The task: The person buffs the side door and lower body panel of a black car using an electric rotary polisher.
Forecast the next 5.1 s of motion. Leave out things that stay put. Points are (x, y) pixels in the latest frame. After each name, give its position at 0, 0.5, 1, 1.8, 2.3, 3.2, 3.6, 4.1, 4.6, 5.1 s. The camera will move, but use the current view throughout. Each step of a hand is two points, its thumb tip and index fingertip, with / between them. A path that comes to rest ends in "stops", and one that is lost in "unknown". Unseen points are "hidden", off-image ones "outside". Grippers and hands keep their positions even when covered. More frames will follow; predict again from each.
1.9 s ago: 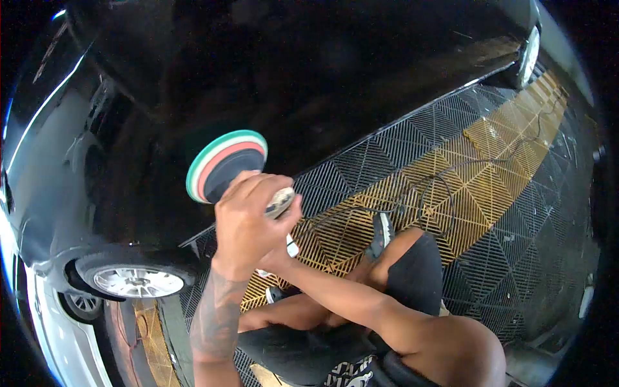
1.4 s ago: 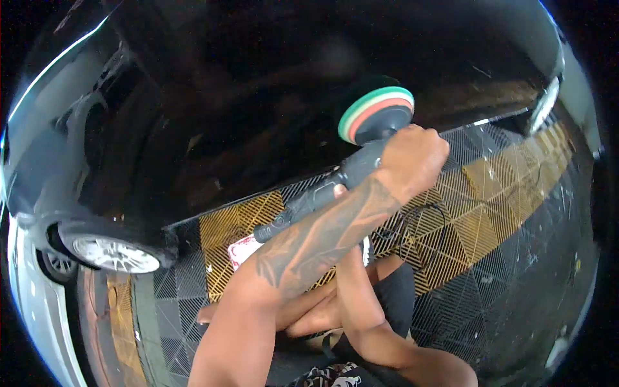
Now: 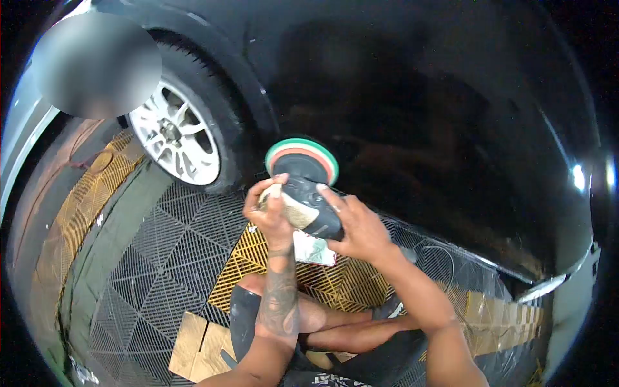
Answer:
electric rotary polisher with green pad: (305, 198) (358, 197) (473, 219) (318, 176) (303, 177) (475, 213) (401, 189) (326, 203) (316, 190) (313, 199)
left hand: (275, 190)/(272, 179) (369, 196)/(365, 181) (504, 256)/(509, 239) (308, 164)/(299, 150) (245, 148)/(251, 135) (451, 252)/(434, 220) (415, 246)/(407, 213) (359, 227)/(362, 203) (354, 216)/(359, 197) (345, 219)/(347, 198)
right hand: (330, 240)/(323, 185) (336, 244)/(373, 194) (418, 260)/(449, 247) (320, 227)/(343, 167) (342, 245)/(365, 198) (401, 260)/(420, 247) (377, 259)/(387, 251) (401, 258)/(406, 240) (397, 256)/(400, 237) (393, 255)/(398, 235)

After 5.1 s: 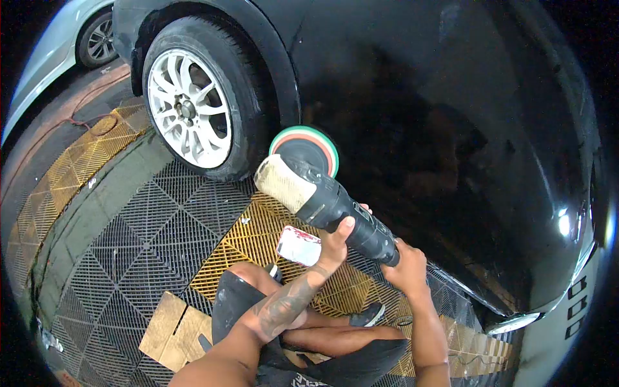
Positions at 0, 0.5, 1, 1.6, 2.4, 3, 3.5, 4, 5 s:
electric rotary polisher with green pad: (319, 198) (324, 186) (408, 229) (298, 176) (425, 224) (348, 178) (287, 151) (353, 183) (434, 227)
left hand: (350, 219)/(352, 202) (362, 229)/(357, 199) (405, 272)/(406, 236) (326, 220)/(326, 186) (420, 268)/(423, 234) (370, 227)/(370, 192) (318, 190)/(322, 159) (378, 235)/(380, 202) (432, 269)/(435, 240)
right hand: (383, 262)/(390, 245) (347, 256)/(358, 245) (344, 270)/(367, 257) (315, 239)/(324, 230) (354, 264)/(371, 253) (340, 243)/(349, 235) (319, 227)/(330, 216) (346, 251)/(356, 240) (368, 266)/(383, 257)

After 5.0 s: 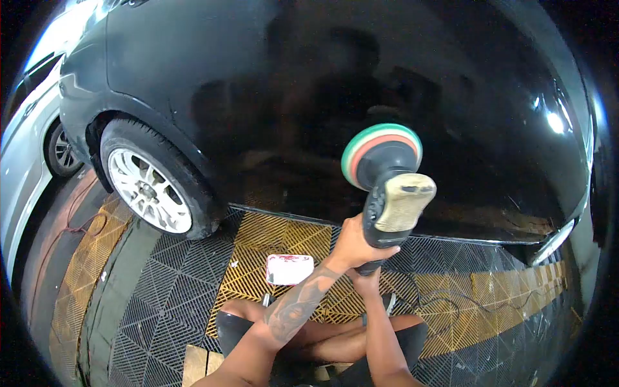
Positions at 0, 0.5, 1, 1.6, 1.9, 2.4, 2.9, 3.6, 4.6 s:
electric rotary polisher with green pad: (392, 203) (264, 196) (249, 199) (422, 213) (461, 207) (383, 190) (289, 182) (329, 190) (443, 196)
left hand: (395, 250)/(388, 218) (292, 233)/(287, 201) (279, 232)/(276, 199) (429, 255)/(420, 225) (459, 244)/(458, 206) (427, 179)/(431, 144) (283, 151)/(279, 128) (353, 165)/(351, 144) (503, 188)/(502, 169)
right hand: (346, 266)/(361, 251) (300, 256)/(308, 241) (298, 256)/(306, 243) (360, 272)/(372, 255) (376, 264)/(390, 253) (347, 260)/(357, 255) (302, 255)/(309, 246) (324, 266)/(334, 254) (376, 260)/(385, 251)

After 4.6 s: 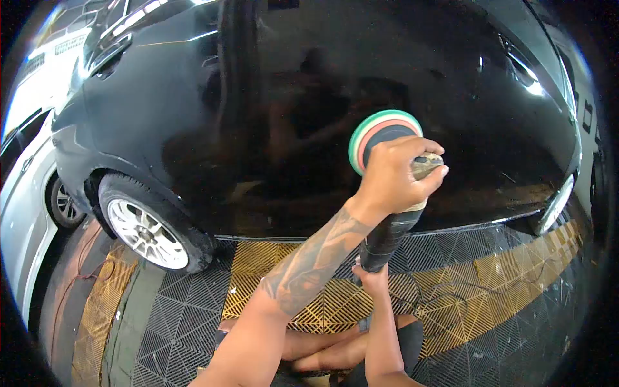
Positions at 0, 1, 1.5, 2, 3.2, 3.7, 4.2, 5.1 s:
electric rotary polisher with green pad: (397, 193) (312, 166) (469, 168) (428, 139) (393, 162) (450, 180) (355, 178) (337, 195)
left hand: (442, 171)/(437, 152) (316, 113)/(312, 97) (515, 141)/(506, 124) (477, 82)/(461, 67) (428, 102)/(420, 89) (501, 154)/(496, 138) (384, 135)/(377, 118) (352, 165)/(348, 148)
right hand: (354, 266)/(363, 257) (327, 260)/(338, 248) (400, 248)/(405, 242) (379, 242)/(384, 236) (369, 253)/(378, 244) (387, 257)/(392, 248) (335, 261)/(343, 253) (334, 269)/(344, 259)

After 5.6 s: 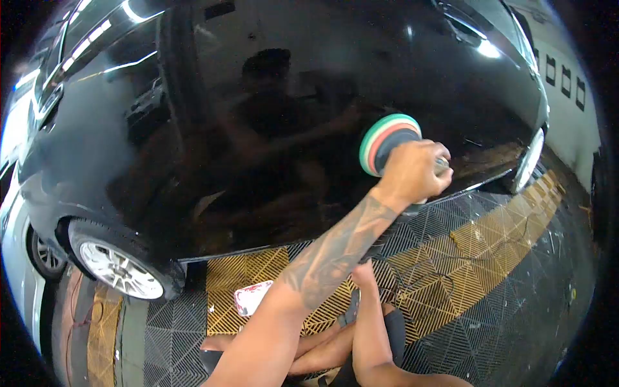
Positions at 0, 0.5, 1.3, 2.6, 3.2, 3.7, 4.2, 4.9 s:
electric rotary polisher with green pad: (399, 179) (332, 200) (220, 218) (353, 206) (339, 184) (195, 207) (238, 200) (381, 167)
left hand: (448, 172)/(444, 158) (361, 180)/(352, 160) (178, 203)/(175, 188) (402, 194)/(395, 181) (381, 147)/(368, 132) (149, 174)/(150, 162) (214, 160)/(215, 148) (437, 125)/(420, 119)
right hand: (336, 264)/(342, 255) (312, 271)/(316, 262) (260, 280)/(270, 269) (306, 284)/(310, 269) (312, 273)/(317, 261) (249, 278)/(265, 259) (272, 274)/(286, 261) (339, 255)/(347, 249)

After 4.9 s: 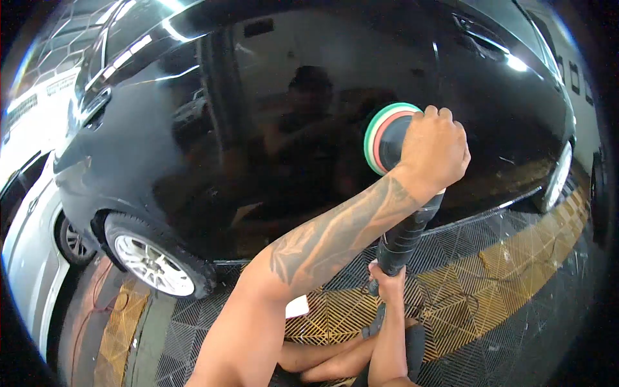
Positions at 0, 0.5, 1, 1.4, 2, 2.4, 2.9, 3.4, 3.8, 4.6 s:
electric rotary polisher with green pad: (411, 184) (306, 174) (163, 165) (190, 123) (337, 85) (429, 97) (339, 93) (182, 128) (231, 134) (435, 130)
left hand: (460, 144)/(446, 139) (311, 106)/(294, 106) (132, 98)/(131, 100) (169, 40)/(166, 45) outside (453, 21)/(427, 12) outside (166, 47)/(162, 48) (212, 43)/(203, 49) (472, 61)/(448, 53)
right hand: (369, 267)/(377, 261) (312, 267)/(321, 262) (231, 263)/(248, 219) (248, 242)/(275, 183) (365, 222)/(390, 175) (421, 214)/(442, 183) (354, 226)/(385, 183) (238, 242)/(268, 181) (284, 256)/(313, 196) (390, 241)/(407, 218)

